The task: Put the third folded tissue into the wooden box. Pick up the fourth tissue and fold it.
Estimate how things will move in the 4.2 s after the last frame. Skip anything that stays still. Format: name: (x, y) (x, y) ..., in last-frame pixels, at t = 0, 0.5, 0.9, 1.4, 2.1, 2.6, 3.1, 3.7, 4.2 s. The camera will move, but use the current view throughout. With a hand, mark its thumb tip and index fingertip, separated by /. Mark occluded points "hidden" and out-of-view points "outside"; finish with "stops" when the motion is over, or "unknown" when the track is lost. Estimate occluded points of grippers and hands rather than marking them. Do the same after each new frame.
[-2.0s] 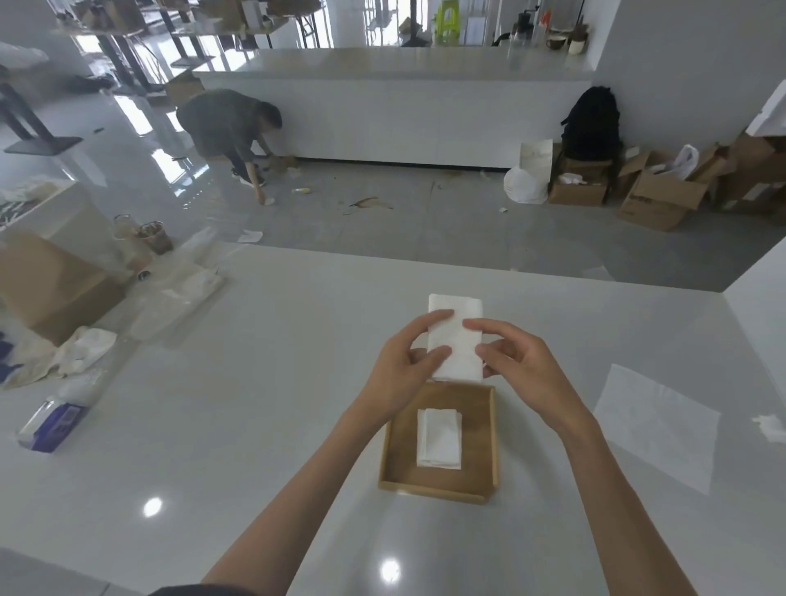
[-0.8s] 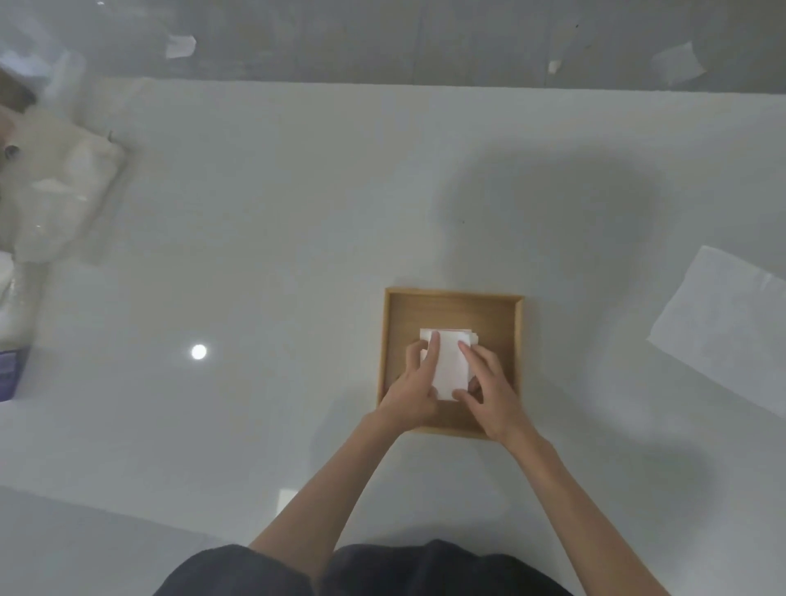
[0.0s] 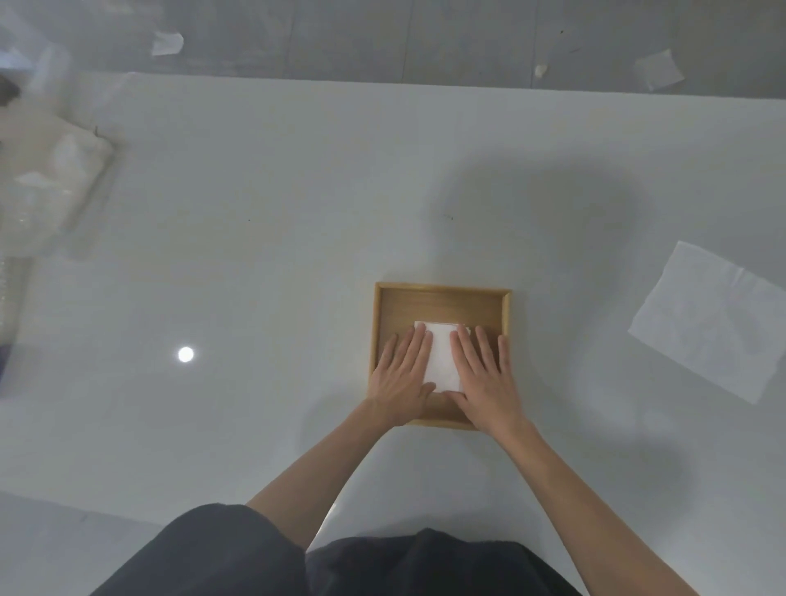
white tissue: (712, 321) (712, 321) (712, 321) (712, 321) (710, 321) (683, 326) (667, 334) (400, 313) (468, 314)
left hand: (431, 384)/(422, 334) (422, 368)/(419, 346) (411, 366)/(414, 372) (410, 373)/(412, 356) (671, 292)/(659, 295) (663, 305)/(648, 301) (720, 300)/(721, 277) (229, 177)/(349, 131) (364, 350)/(385, 314)
right hand: (443, 404)/(460, 340) (456, 351)/(466, 325) (464, 360)/(458, 341) (464, 362)/(456, 340) outside (774, 353)/(770, 357) (753, 381)/(776, 357) (542, 342)/(524, 298) (620, 318)/(618, 290)

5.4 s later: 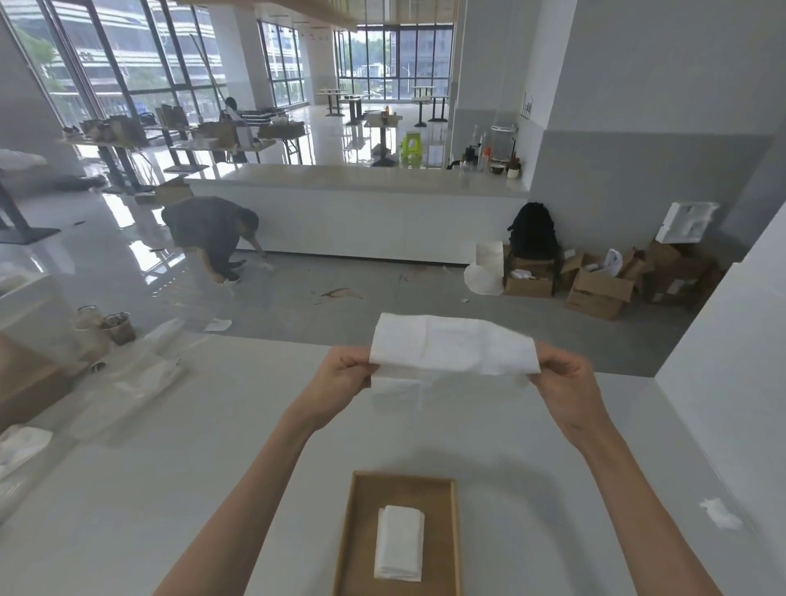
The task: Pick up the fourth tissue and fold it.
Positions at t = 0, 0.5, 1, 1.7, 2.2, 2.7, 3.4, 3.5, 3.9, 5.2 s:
white tissue: (452, 354) (446, 385) (432, 422) (431, 399) (419, 389) (414, 389) (414, 395) (420, 390) (411, 391) (418, 366)
left hand: (377, 365)/(410, 364) (374, 354)/(391, 356) (414, 409)/(416, 372) (412, 371)/(398, 337) (402, 375)/(400, 341) (393, 365)/(395, 346) (391, 367)/(390, 368) (394, 363)/(390, 364) (391, 360)/(391, 349) (387, 383)/(400, 352)
right hand: (516, 368)/(512, 363) (513, 362)/(504, 368) (424, 380)/(398, 336) (456, 375)/(460, 343) (451, 361)/(459, 346) (446, 367)/(446, 353) (447, 373)/(449, 374) (450, 365)/(452, 361) (432, 394)/(429, 375) (472, 365)/(443, 372)

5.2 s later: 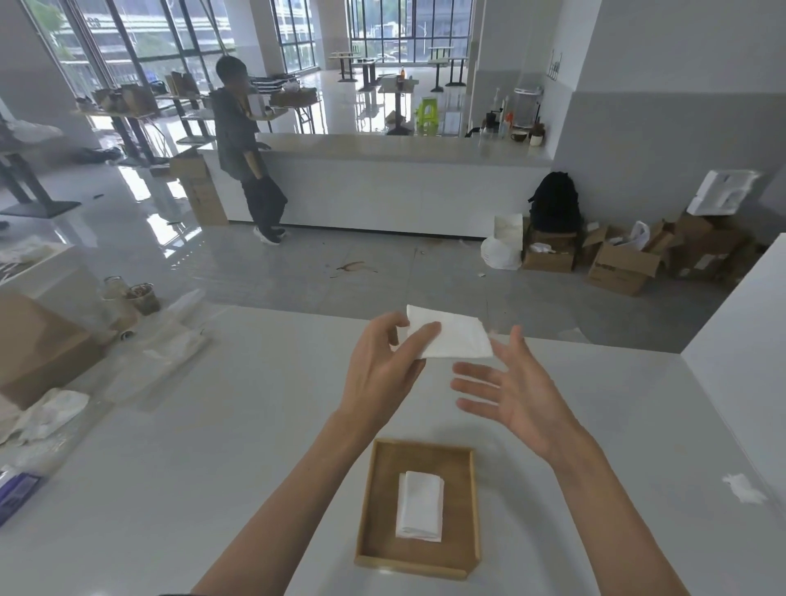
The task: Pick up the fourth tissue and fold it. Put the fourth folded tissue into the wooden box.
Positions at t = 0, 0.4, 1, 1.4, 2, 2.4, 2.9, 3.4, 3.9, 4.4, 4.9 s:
white tissue: (450, 334) (455, 350) (456, 334) (468, 348) (441, 359) (439, 349) (445, 344) (427, 433) (422, 481) stops
left hand: (414, 352)/(429, 321) (397, 374)/(385, 330) (447, 335)/(456, 326) (467, 343)/(475, 323) (437, 354)/(423, 299) (434, 377)/(436, 331) (431, 365)/(433, 325) (415, 463)/(421, 412) (408, 519)/(413, 467) (405, 521)/(415, 471) (400, 492)/(400, 471)
right hand: (503, 334)/(471, 342) (463, 327)/(457, 283) (507, 296)/(467, 276) (496, 309)/(457, 300) (446, 358)/(442, 315) (448, 373)/(448, 324) (467, 368)/(454, 318) (439, 469)/(441, 423) (434, 524)/(434, 479) (427, 524)/(430, 483) (445, 493)/(448, 483)

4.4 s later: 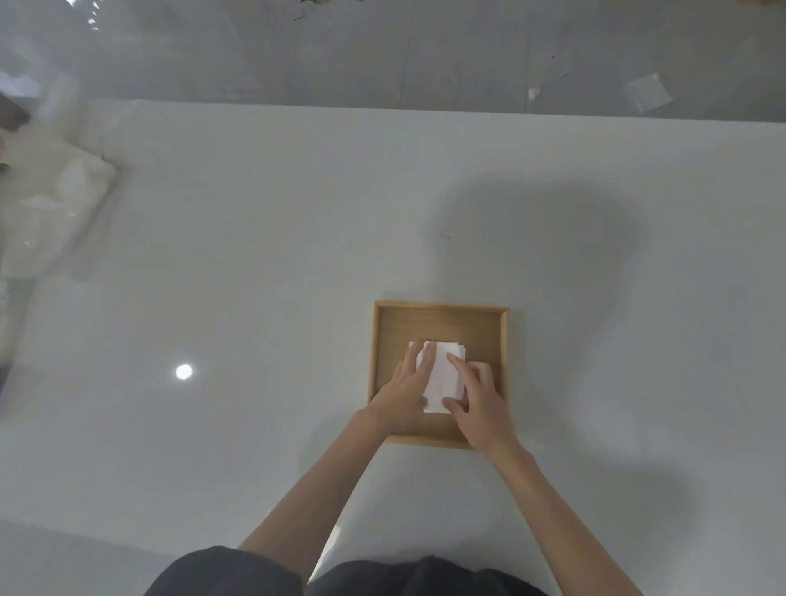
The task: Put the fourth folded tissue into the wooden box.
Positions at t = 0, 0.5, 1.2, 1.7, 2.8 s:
left hand: (419, 397)/(430, 342) (411, 372)/(410, 344) (425, 387)/(415, 347) (410, 375)/(410, 353) (383, 387)/(377, 364)
right hand: (446, 401)/(449, 356) (467, 368)/(471, 350) (449, 388)/(460, 351) (472, 382)/(485, 359) (507, 402)/(525, 388)

